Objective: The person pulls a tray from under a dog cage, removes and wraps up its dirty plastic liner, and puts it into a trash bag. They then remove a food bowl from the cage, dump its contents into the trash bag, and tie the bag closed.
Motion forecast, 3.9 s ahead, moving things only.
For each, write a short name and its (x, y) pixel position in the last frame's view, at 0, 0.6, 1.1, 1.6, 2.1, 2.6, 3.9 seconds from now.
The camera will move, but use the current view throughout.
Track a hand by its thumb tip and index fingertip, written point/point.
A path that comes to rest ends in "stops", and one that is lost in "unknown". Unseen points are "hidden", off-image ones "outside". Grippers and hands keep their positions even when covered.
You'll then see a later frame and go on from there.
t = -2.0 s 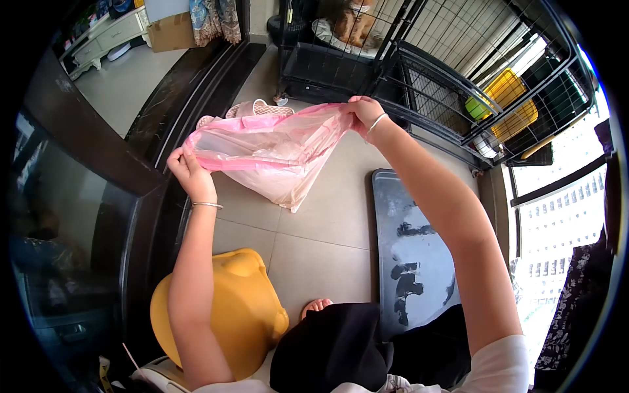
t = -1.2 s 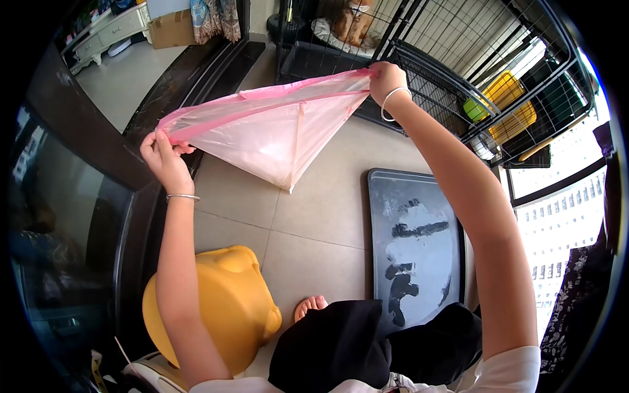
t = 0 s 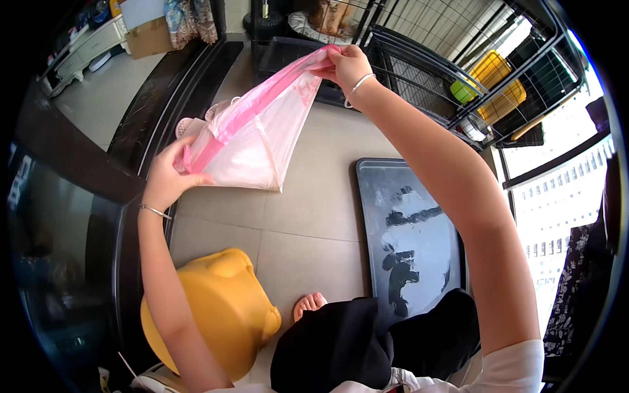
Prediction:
pink plastic trash bag: (255, 138) (237, 168) (225, 188) (239, 180) (246, 187) (246, 181) (235, 74)
black plastic tray: (408, 236) (408, 236) (408, 236) (411, 236) (432, 242) stops
left hand: (203, 164)/(192, 138) (198, 143)/(186, 115) (176, 135)/(172, 127) (186, 133)/(174, 120) (199, 145)/(189, 133) (220, 172)/(208, 156) (200, 62)/(193, 52)
right hand: (329, 48)/(328, 53) (221, 76)/(228, 74) (314, 212)/(320, 200) (372, 237)/(381, 224) (408, 230)/(422, 224) (462, 162)/(467, 152) (371, 18)/(387, 15)

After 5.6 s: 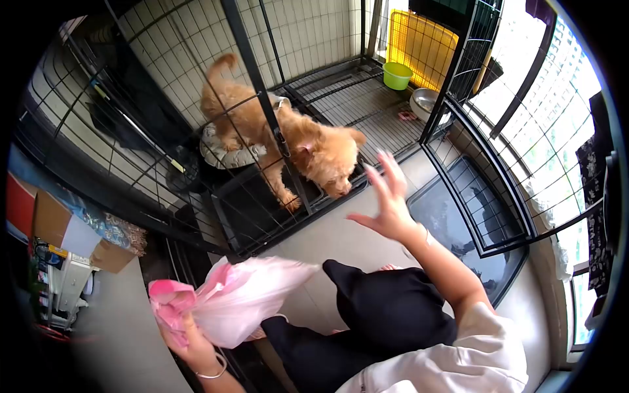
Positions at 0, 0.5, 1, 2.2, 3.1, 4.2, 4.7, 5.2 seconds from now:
pink plastic trash bag: (236, 298) (251, 305) (260, 308) (242, 330) (241, 343) (235, 345) stops
steel food bowl with white exterior: (429, 105) (429, 105) (426, 101) (343, 209) (306, 280) (296, 291) (296, 291) (305, 281)

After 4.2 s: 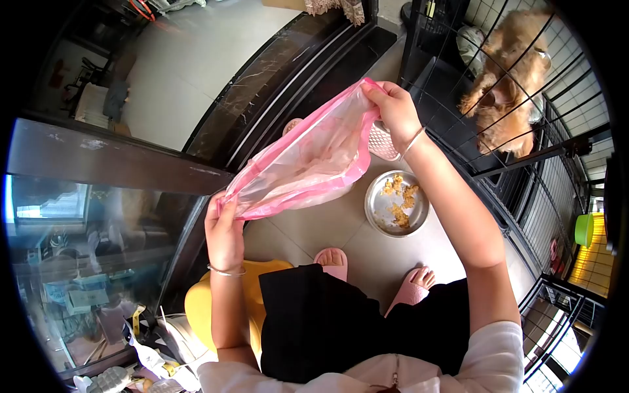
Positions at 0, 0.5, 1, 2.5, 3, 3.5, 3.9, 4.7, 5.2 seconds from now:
pink plastic trash bag: (310, 159) (309, 159) (316, 157) (247, 165) (269, 145) (286, 157) (271, 156) (267, 153) (285, 156)
steel food bowl with white exterior: (397, 203) (397, 203) (397, 203) (297, 133) (295, 131) (282, 129) (263, 125) (260, 112) (246, 103)
left hand: (230, 198)/(233, 192) (230, 175)/(235, 161) (237, 177)/(237, 162) (221, 131)/(239, 126) (261, 121)/(265, 106) (296, 125)/(296, 113) (270, 124)/(276, 115) (267, 112)/(268, 97) (284, 112)/(288, 103)
right hand: (365, 86)/(362, 91) (431, 165)/(440, 150) (415, 227)/(415, 224) (316, 77)/(329, 99) (278, 101)/(285, 85) (265, 96)/(270, 77) (258, 86)/(262, 73) (260, 73)/(261, 59) (256, 67)/(255, 46)

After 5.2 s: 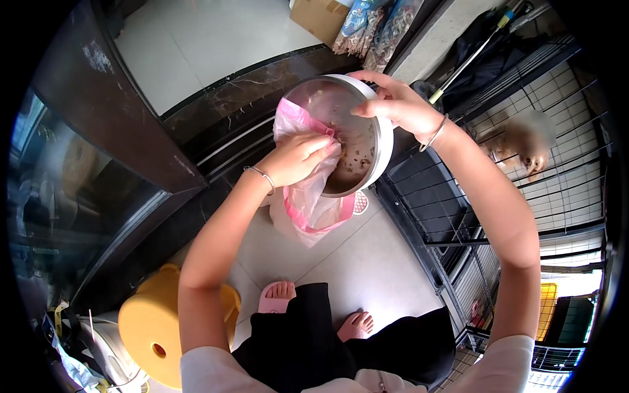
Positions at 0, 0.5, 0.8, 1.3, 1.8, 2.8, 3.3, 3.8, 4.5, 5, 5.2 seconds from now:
pink plastic trash bag: (310, 192) (312, 197) (306, 200) (301, 197) (319, 185) (335, 194) (310, 184) (330, 189) (336, 195) (362, 195) (376, 198)
steel food bowl with white exterior: (339, 136) (333, 124) (336, 129) (361, 127) (428, 208) (449, 288) stops
left hand: (330, 150)/(331, 142) (347, 162)/(348, 156) (333, 166)/(334, 161) (301, 139)/(301, 136) (279, 137)/(277, 139) (264, 141)/(267, 129) (229, 154)/(248, 137) (189, 135)/(201, 126) (222, 154)/(231, 134) (305, 95)/(306, 91) (376, 102)/(378, 97)
right hand: (362, 107)/(350, 79) (359, 106)/(348, 71) (365, 109)/(354, 72) (385, 112)/(376, 71) (472, 217)/(457, 198) (421, 274)/(424, 271) (329, 162)/(324, 151) (415, 159)/(421, 165) (391, 185)/(393, 178) (386, 188)/(378, 133) (374, 155)/(359, 118)

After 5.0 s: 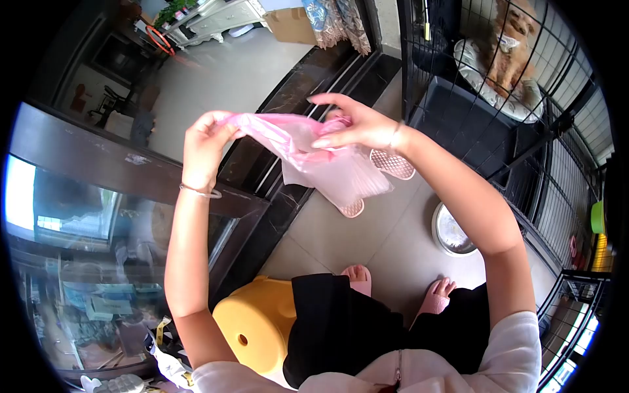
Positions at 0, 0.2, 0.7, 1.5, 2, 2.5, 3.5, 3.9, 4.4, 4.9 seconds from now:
pink plastic trash bag: (319, 159) (325, 157) (298, 137) (286, 152) (355, 155) (310, 152) (299, 136) (332, 137) (357, 159) (368, 152)
left hand: (235, 122)/(236, 118) (259, 99)/(264, 94) (314, 183)/(229, 142) (291, 128)/(310, 143) (320, 102)/(335, 129) (318, 117)/(322, 111) (318, 93)/(331, 105) (321, 87)/(331, 101) (284, 86)/(293, 94) (305, 111)/(328, 127)
right hand: (321, 145)/(314, 106) (286, 129)/(282, 108) (252, 85)/(258, 83) (330, 103)/(327, 60) (358, 116)/(358, 94) (348, 115)/(345, 115) (334, 167)/(332, 100) (330, 142)/(318, 121) (338, 135)/(327, 146) (334, 119)/(335, 129)

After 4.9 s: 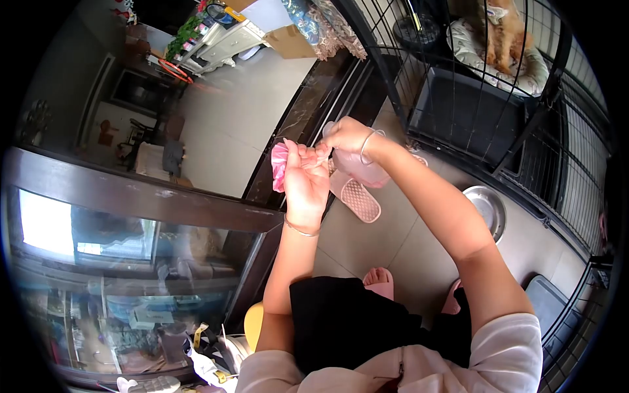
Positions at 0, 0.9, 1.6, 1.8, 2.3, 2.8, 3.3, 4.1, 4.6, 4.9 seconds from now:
pink plastic trash bag: (349, 165) (321, 166) (325, 162) (324, 160) (327, 156) (325, 155) (315, 162) (323, 167) (315, 182) (312, 193)
left hand: (281, 142)/(301, 153) (308, 138)/(299, 154) (313, 139)/(315, 141) (315, 137)/(315, 136) (319, 131)/(315, 127) (297, 121)/(306, 127) (284, 119)/(292, 113) (290, 152)/(266, 115) (273, 115)/(281, 91) (294, 115)/(323, 100)
right hand: (317, 140)/(321, 148) (311, 136)/(307, 137) (321, 130)/(320, 127) (326, 128)/(325, 126) (335, 131)/(329, 125) (331, 128)/(305, 115) (316, 132)/(292, 122) (324, 141)/(326, 136) (328, 158)/(328, 154) (329, 165)/(328, 162)

